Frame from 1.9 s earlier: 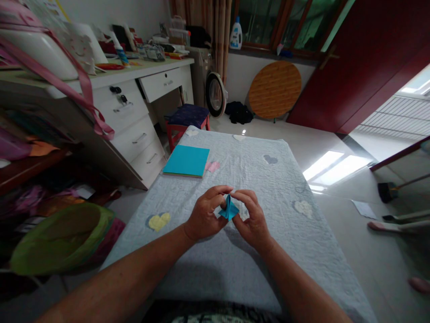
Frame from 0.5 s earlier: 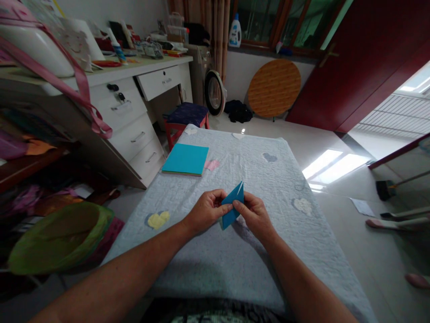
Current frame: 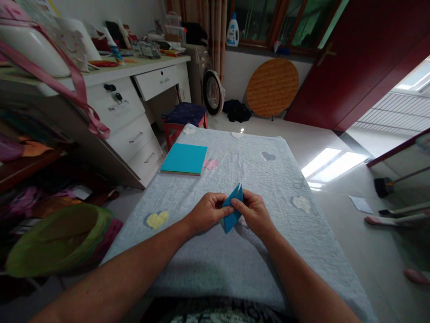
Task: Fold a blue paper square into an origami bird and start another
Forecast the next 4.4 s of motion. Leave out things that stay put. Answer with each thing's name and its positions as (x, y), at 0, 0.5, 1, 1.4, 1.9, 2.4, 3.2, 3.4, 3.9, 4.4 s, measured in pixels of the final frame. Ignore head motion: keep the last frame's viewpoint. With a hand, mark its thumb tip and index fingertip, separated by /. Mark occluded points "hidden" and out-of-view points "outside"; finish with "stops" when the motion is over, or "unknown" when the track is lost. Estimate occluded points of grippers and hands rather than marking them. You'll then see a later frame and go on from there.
blue origami paper bird: (232, 208) (235, 215) (236, 223) (226, 203) (225, 205) (225, 193) (219, 188) (224, 197) (226, 201) (226, 201)
left hand: (238, 211)/(236, 212) (242, 212)/(238, 217) (244, 219)/(234, 226) (234, 197)/(231, 198) (231, 195)/(228, 200) (227, 190)/(224, 189) (219, 180)/(212, 173) (226, 188)/(223, 181) (217, 200)/(226, 200) (224, 199)/(225, 202)
right hand: (231, 200)/(235, 207) (233, 196)/(241, 206) (243, 187)/(246, 196) (229, 198)/(232, 203) (226, 199)/(231, 208) (227, 197)/(226, 202) (234, 202)/(235, 207) (238, 202)/(229, 193) (234, 204)/(229, 205) (235, 200)/(231, 202)

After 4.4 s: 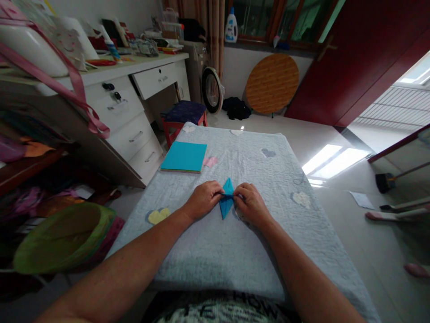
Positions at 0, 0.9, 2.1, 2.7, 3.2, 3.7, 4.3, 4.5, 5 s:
left hand: (224, 196)/(225, 199) (223, 193)/(220, 197) (226, 194)/(229, 191) (221, 197)/(227, 192) (221, 198)/(224, 199) (226, 184)/(225, 194) (225, 195)/(225, 187) (215, 201)/(227, 190) (224, 202)/(225, 202)
right hand: (235, 197)/(231, 198) (232, 191)/(234, 197) (230, 194)/(234, 193) (240, 191)/(237, 189) (232, 197)/(233, 196) (225, 207)/(224, 182) (233, 199)/(223, 201) (235, 201)/(226, 202) (234, 200)/(233, 204)

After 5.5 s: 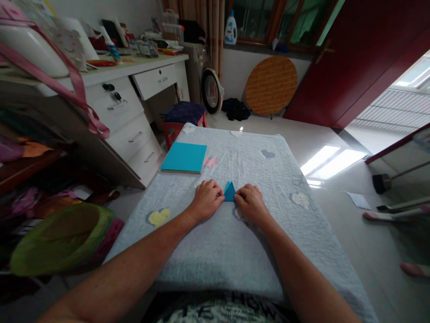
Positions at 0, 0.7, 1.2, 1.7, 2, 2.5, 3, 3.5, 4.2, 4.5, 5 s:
blue origami paper bird: (229, 192) (228, 192) (229, 192) (230, 192) (229, 193) (230, 193) (229, 204) stops
left hand: (224, 197)/(222, 199) (223, 195)/(220, 199) (227, 198)/(232, 192) (227, 199)/(231, 190) (223, 199)/(230, 190) (219, 189)/(223, 182) (227, 200)/(226, 198) (235, 198)/(231, 203) stops
right hand: (236, 195)/(235, 200) (234, 193)/(236, 199) (234, 194)/(237, 199) (231, 196)/(235, 187) (238, 196)/(239, 183) (243, 189)/(238, 189) (232, 204)/(233, 207) (236, 195)/(235, 198) (237, 194)/(237, 203) (237, 196)/(238, 202) (233, 197)/(238, 204)

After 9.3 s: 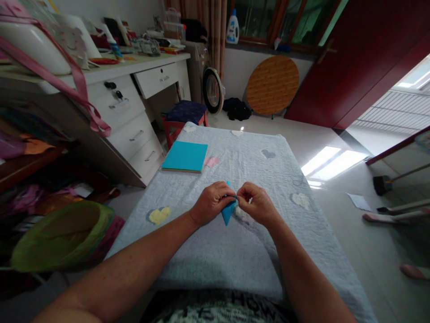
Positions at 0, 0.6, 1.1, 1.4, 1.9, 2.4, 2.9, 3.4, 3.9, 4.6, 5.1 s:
left hand: (236, 197)/(236, 200) (235, 195)/(235, 199) (235, 194)/(233, 197) (235, 194)/(234, 197) (234, 195)/(234, 197) (235, 196)/(234, 199) (235, 197)/(234, 199) (234, 195)/(233, 199) (236, 198)/(234, 198) (236, 199)/(235, 201) (231, 193)/(235, 189)
right hand: (239, 199)/(241, 202) (238, 199)/(236, 197) (239, 197)/(235, 197) (239, 196)/(234, 198) (239, 197)/(237, 199) (238, 198)/(238, 200) (238, 198)/(239, 200) (237, 200)/(236, 195) (238, 197)/(237, 200) (237, 197)/(237, 201) (250, 187)/(246, 188)

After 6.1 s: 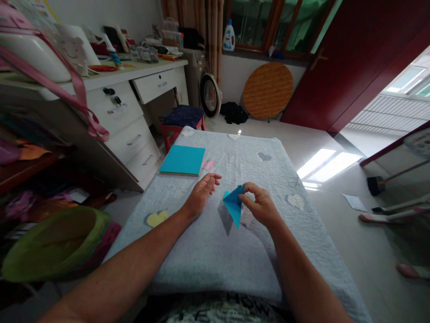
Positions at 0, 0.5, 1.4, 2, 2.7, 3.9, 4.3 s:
blue origami paper bird: (234, 203) (229, 200) (243, 186) (251, 177) (274, 154) (275, 141) (275, 141)
left hand: (216, 180)/(222, 180) (231, 194)/(228, 198) (228, 192)/(226, 184) (228, 194)/(227, 185) (229, 196)/(228, 188) (232, 198)/(232, 198) (231, 200)/(231, 199)
right hand: (239, 196)/(238, 198) (234, 196)/(236, 197) (251, 189)/(250, 186) (256, 191)/(253, 178) (267, 161)/(272, 157) (267, 147)/(273, 145) (267, 146)/(271, 147)

